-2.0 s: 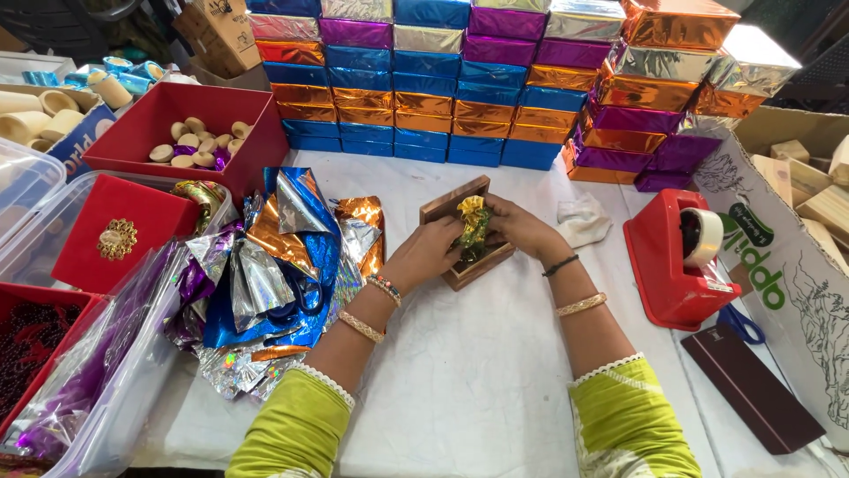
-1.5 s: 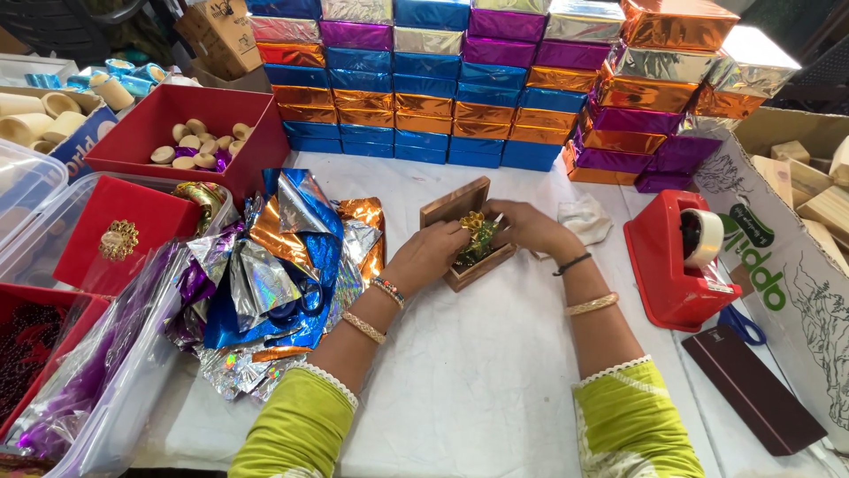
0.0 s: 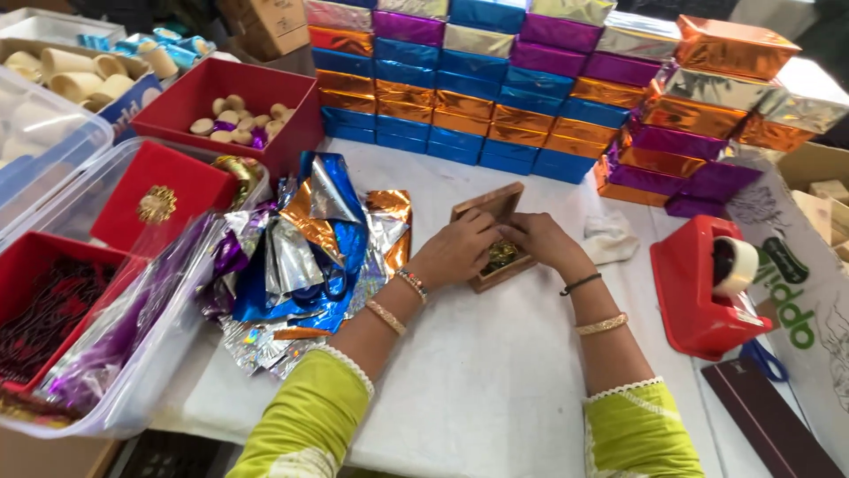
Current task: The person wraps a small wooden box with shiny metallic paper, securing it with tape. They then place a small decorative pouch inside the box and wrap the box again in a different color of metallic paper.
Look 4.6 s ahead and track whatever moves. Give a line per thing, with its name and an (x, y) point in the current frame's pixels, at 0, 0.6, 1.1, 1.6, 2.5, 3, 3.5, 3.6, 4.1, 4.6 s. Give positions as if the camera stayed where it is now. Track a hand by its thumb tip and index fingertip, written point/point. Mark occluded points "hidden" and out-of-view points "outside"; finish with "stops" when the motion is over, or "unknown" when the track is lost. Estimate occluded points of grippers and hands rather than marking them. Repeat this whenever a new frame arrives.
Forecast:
small hinged wooden box: (494, 240) (497, 241) (498, 239) (499, 238) (497, 240) (499, 236) (498, 236) (498, 236) (503, 246) (511, 249)
green and gold decorative pouch: (499, 254) (508, 257) (507, 259) (511, 252) (513, 259) (520, 256) (512, 256) (519, 257) stops
left hand: (485, 253)/(496, 240) (488, 246)/(496, 236) (478, 252)/(490, 249) (480, 246)/(489, 241) (477, 261)/(487, 254) (485, 288)/(483, 269) (478, 249)/(485, 234) (477, 228)/(482, 217) (496, 247)/(483, 211) (501, 277)/(499, 226)
right hand: (506, 233)/(507, 223) (501, 242)/(511, 225) (502, 244)/(499, 225) (517, 249)/(507, 235) (516, 249)/(506, 239) (513, 244)/(509, 237) (507, 281)/(497, 253) (507, 281)/(495, 251) (520, 269)/(504, 243) (524, 268)/(507, 257)

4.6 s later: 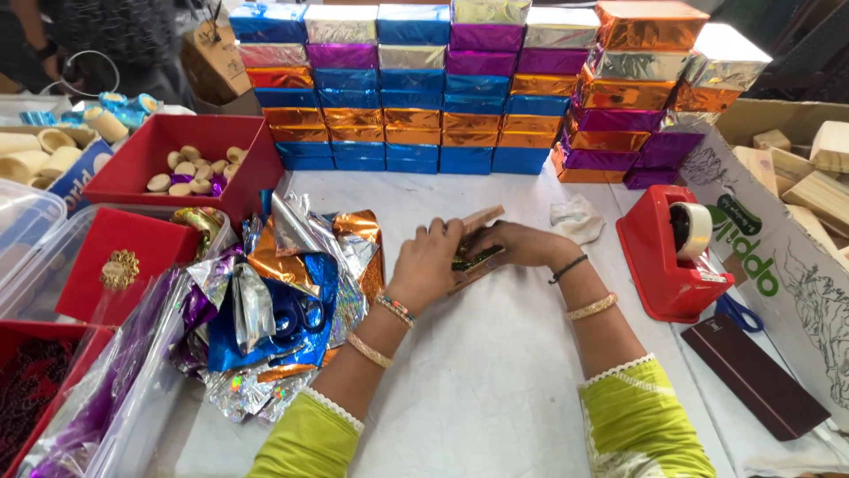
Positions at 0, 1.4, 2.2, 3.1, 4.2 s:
small hinged wooden box: (468, 251) (470, 251) (476, 248) (468, 237) (460, 233)
left hand: (464, 279)/(452, 231) (472, 295)/(463, 233) (456, 293)/(464, 231) (433, 260)/(456, 228) (260, 315)/(258, 311)
right hand: (485, 267)/(468, 259) (494, 271)/(495, 244) (498, 264)/(502, 243) (553, 239)/(552, 229) (563, 234)/(562, 224)

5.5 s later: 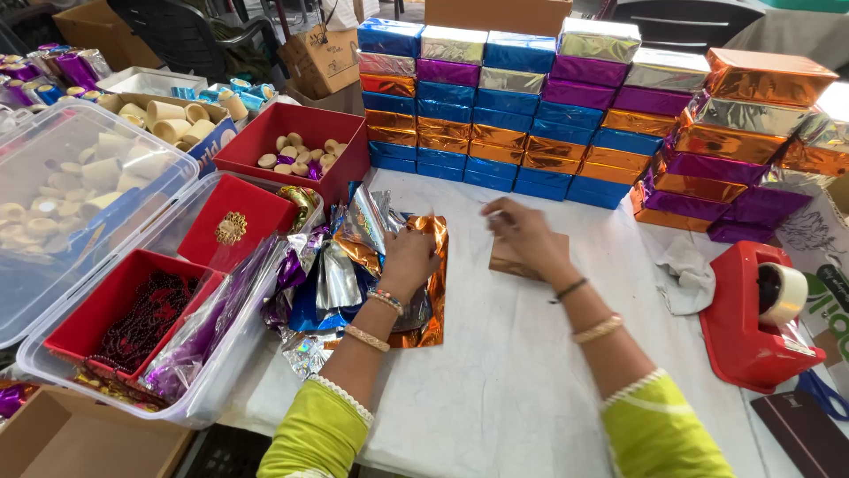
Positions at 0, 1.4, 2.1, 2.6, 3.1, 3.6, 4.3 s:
orange foil sheet with silver back: (426, 252) (434, 254) (523, 213) (584, 256) (589, 281) (585, 289) (528, 233)
pile of colorful foil sheets: (345, 275) (342, 270) (350, 273) (362, 278) stops
left hand: (435, 259)/(429, 254) (445, 301)/(421, 248) (459, 306)/(444, 266) (432, 272)/(436, 255) (525, 243)/(516, 218) (564, 233)/(555, 200) (534, 169)/(524, 166)
right hand: (491, 221)/(486, 215) (460, 224)/(463, 210) (599, 179)/(608, 168) (652, 227)/(661, 214) (651, 219)/(658, 206) (607, 226)/(608, 216) (568, 266)/(574, 225)

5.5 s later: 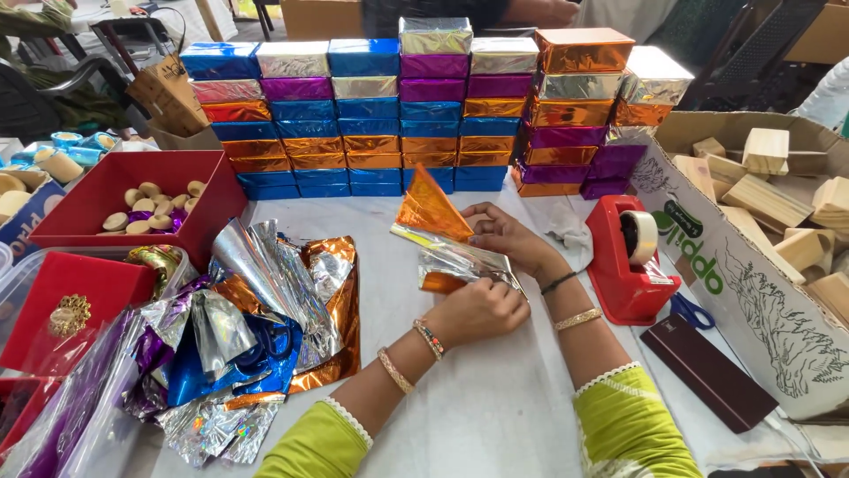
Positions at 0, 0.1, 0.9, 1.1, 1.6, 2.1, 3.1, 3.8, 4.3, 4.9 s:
small hinged wooden box: (475, 224) (475, 224) (475, 224) (475, 224) (475, 224) (486, 236) (499, 227) (497, 227) (492, 225) (500, 226)
orange foil sheet with silver back: (448, 243) (455, 246) (433, 266) (439, 267) (445, 277) (442, 283) (442, 284) (440, 287) (443, 294) (445, 297)
left hand: (509, 306)/(507, 302) (510, 310)/(506, 308) (495, 313)/(490, 316) (488, 307)/(475, 304) (466, 290)/(457, 249) (462, 307)/(459, 252) (467, 312)/(468, 269) (463, 312)/(460, 266) (459, 321)/(462, 272) (443, 307)/(442, 276)
right hand: (472, 241)/(463, 217) (478, 239)/(469, 219) (475, 248)/(470, 244) (478, 253)/(469, 239) (486, 274)/(475, 244) (497, 272)/(496, 216) (505, 265)/(514, 207) (503, 264)/(513, 207) (502, 264)/(508, 205) (478, 271)/(470, 262)

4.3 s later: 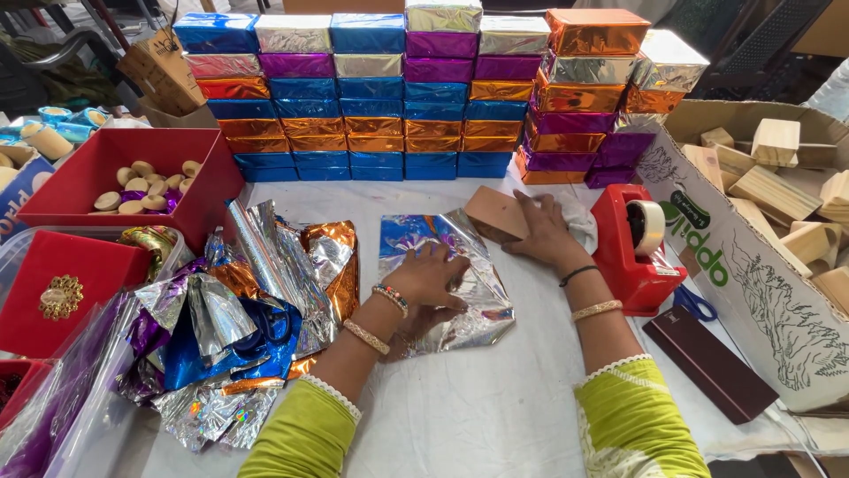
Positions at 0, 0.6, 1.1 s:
left hand: (461, 311)/(465, 261) (445, 296)/(444, 264) (444, 298)/(448, 257)
right hand: (506, 253)/(514, 193) (482, 260)/(473, 251) (495, 246)/(501, 203)

